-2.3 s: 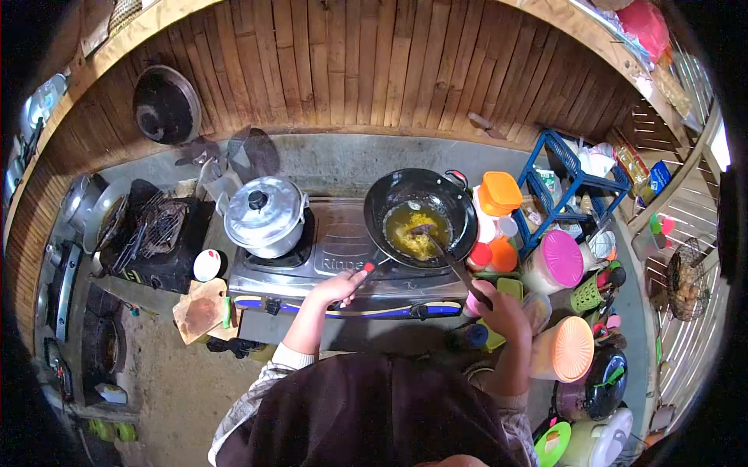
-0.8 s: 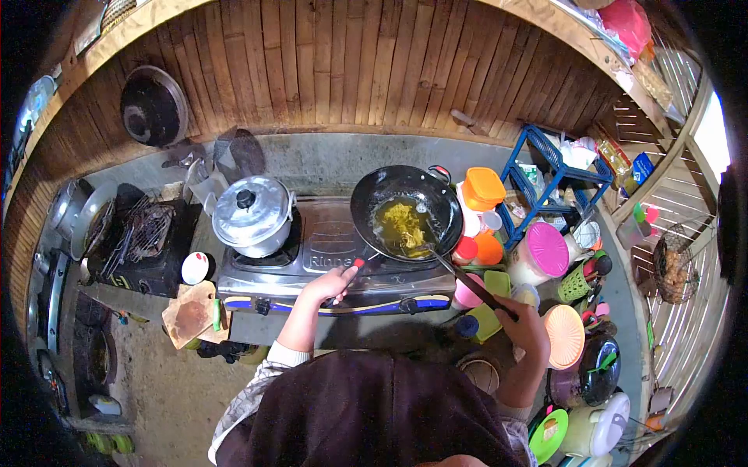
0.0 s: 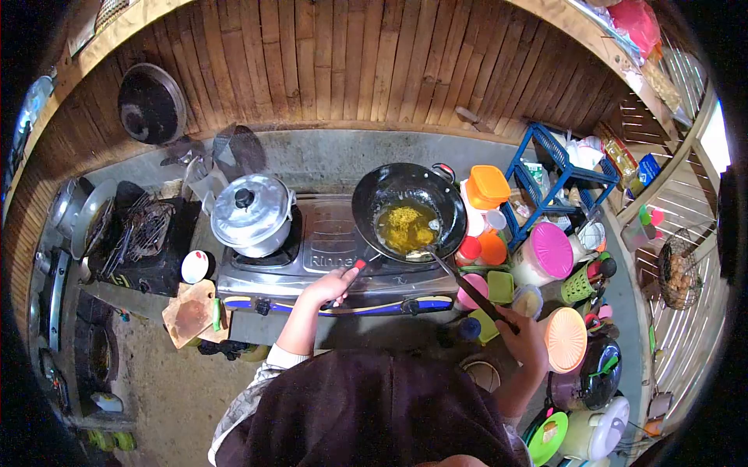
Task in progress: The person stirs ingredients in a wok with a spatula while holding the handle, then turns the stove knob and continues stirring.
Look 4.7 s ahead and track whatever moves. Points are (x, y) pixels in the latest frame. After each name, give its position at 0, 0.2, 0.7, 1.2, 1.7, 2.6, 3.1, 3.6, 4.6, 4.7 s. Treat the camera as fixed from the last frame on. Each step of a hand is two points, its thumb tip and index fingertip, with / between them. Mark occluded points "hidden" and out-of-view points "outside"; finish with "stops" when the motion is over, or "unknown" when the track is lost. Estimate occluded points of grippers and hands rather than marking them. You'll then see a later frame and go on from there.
long-handled metal spatula: (463, 284) (455, 278) (430, 253) (437, 252) (459, 275) (446, 261) (427, 243) (450, 268) (455, 267) (453, 262)
right hand: (498, 323)/(501, 306) (489, 318)/(490, 300) (455, 289)/(457, 271) (453, 285)/(456, 269) (489, 310)/(493, 299) (465, 297)/(470, 280) (438, 276)/(443, 258) (479, 307)/(480, 291) (483, 302)/(487, 286) (479, 297)/(482, 281)

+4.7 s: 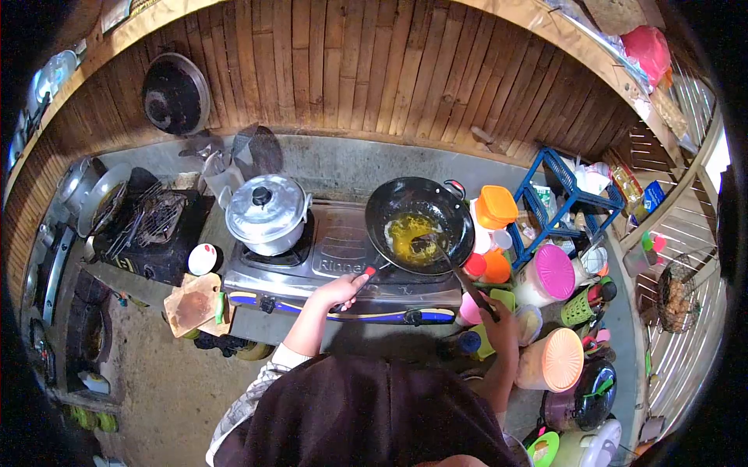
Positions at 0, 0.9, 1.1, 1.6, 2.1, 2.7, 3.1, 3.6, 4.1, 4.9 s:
long-handled metal spatula: (459, 274) (450, 267) (463, 281) (481, 290) (461, 264) (443, 256) (449, 275) (476, 299) (452, 280) (448, 268)
right hand: (482, 310)/(486, 294) (471, 301)/(476, 289) (488, 316)/(492, 303) (510, 324)/(513, 311) (481, 296)/(485, 283) (454, 283)/(460, 270) (471, 311)/(476, 297) (503, 332)/(507, 321) (465, 316)/(470, 302) (462, 296)/(465, 286)

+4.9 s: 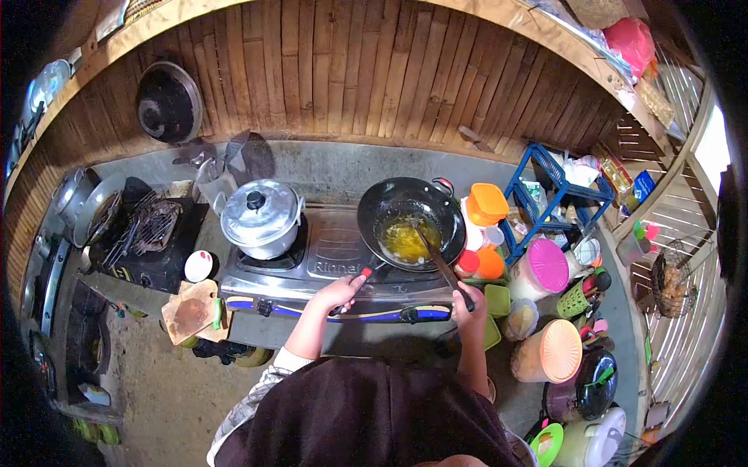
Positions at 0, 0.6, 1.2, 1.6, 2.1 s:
long-handled metal spatula: (441, 264) (470, 285) (444, 263) (434, 255) (469, 270)
right hand: (456, 291)/(458, 280) (512, 301)/(504, 304) (468, 288)/(468, 281) (442, 287)/(448, 273) (497, 294)/(500, 285)

